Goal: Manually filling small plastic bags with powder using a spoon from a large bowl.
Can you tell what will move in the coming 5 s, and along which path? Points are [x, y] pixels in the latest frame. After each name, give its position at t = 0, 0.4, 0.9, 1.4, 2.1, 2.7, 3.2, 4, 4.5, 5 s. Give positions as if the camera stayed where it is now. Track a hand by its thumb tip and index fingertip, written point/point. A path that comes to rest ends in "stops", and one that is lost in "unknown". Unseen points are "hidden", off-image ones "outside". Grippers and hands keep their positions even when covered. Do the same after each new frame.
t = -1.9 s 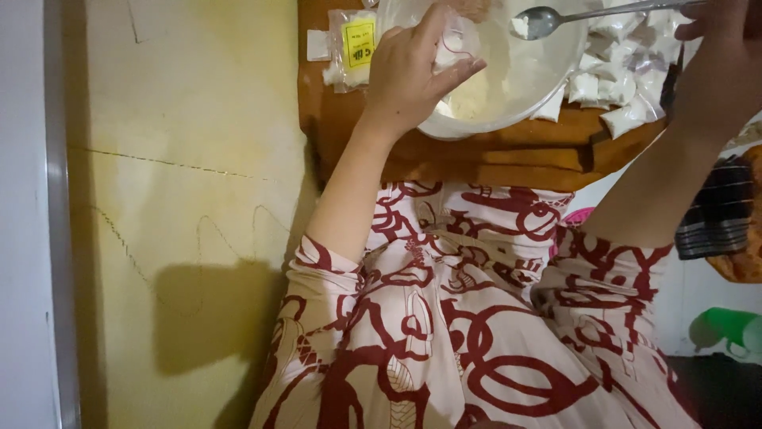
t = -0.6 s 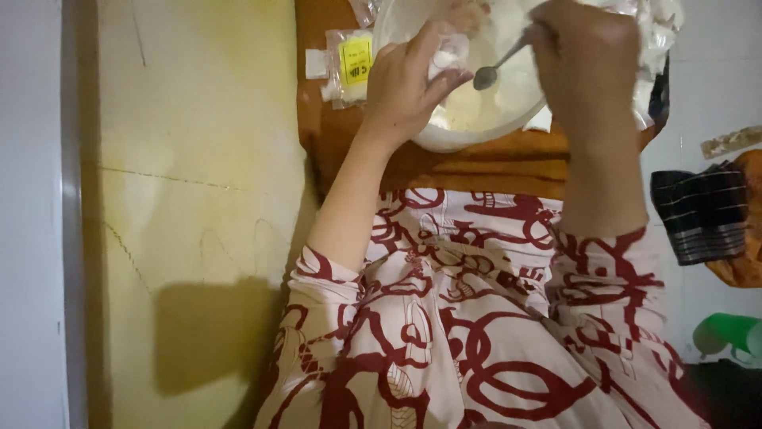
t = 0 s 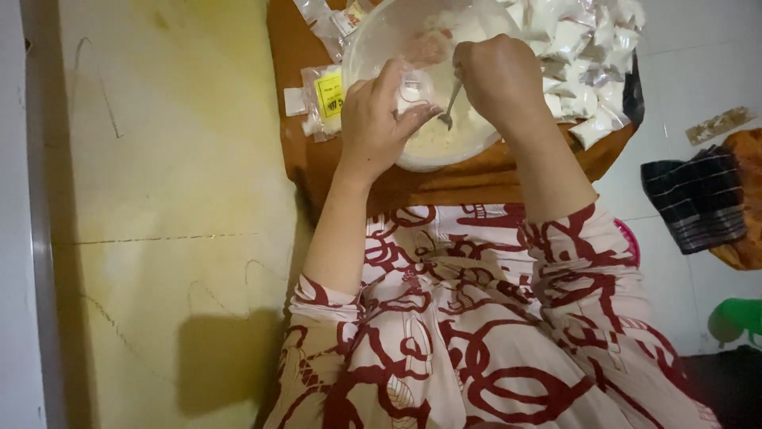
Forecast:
long metal spoon: [456, 88] [451, 95] [446, 76] [463, 56] [522, 57] [482, 83] [484, 92] [457, 83] [444, 101] [437, 113]
left hand: [437, 109]/[406, 64] [442, 108]/[411, 72] [442, 109]/[408, 86] [438, 112]/[406, 86] [433, 115]/[405, 89] [441, 117]/[410, 85] [436, 111]/[411, 73] [430, 103]/[406, 76] [429, 106]/[401, 72] [432, 107]/[401, 73]
right hand: [466, 68]/[471, 66] [466, 72]/[464, 67] [465, 52]/[460, 45] [508, 25]/[508, 27] [635, 27]/[625, 37] [565, 54]/[570, 63] [558, 91]/[557, 114] [487, 55]/[481, 47] [461, 77]/[459, 77] [459, 83]/[453, 84]

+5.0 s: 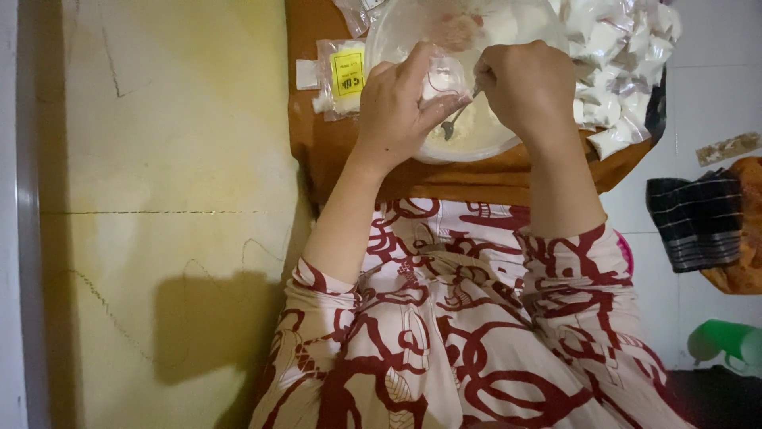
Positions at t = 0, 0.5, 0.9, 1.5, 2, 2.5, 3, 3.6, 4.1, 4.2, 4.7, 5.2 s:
long metal spoon: [467, 102] [472, 94] [490, 65] [562, 36] [546, 52] [519, 101] [508, 77] [488, 114] [492, 102] stops
small clear zip bag of powder: [443, 79] [444, 77] [446, 75] [447, 77] [446, 82] [454, 77] [458, 25] [453, 14] [448, 8] [451, 11] [482, 17] [479, 33]
left hand: [468, 97]/[441, 55] [470, 97]/[443, 55] [474, 96]/[446, 58] [473, 97]/[448, 58] [471, 101]/[454, 45] [476, 92]/[456, 46] [485, 37]/outside [485, 32]/outside [475, 32]/outside [478, 35]/outside [487, 63]/outside [470, 14]/[468, 18]
right hand: [496, 73]/[488, 73] [495, 71]/[489, 69] [523, 45]/[518, 33] [686, 5]/[682, 12] [679, 24]/[668, 29] [599, 70]/[594, 100] [538, 38]/[534, 37] [524, 78]/[527, 101] [499, 38]/[498, 36] [498, 37]/[501, 34] [512, 19]/[515, 17] [506, 24]/[508, 22]

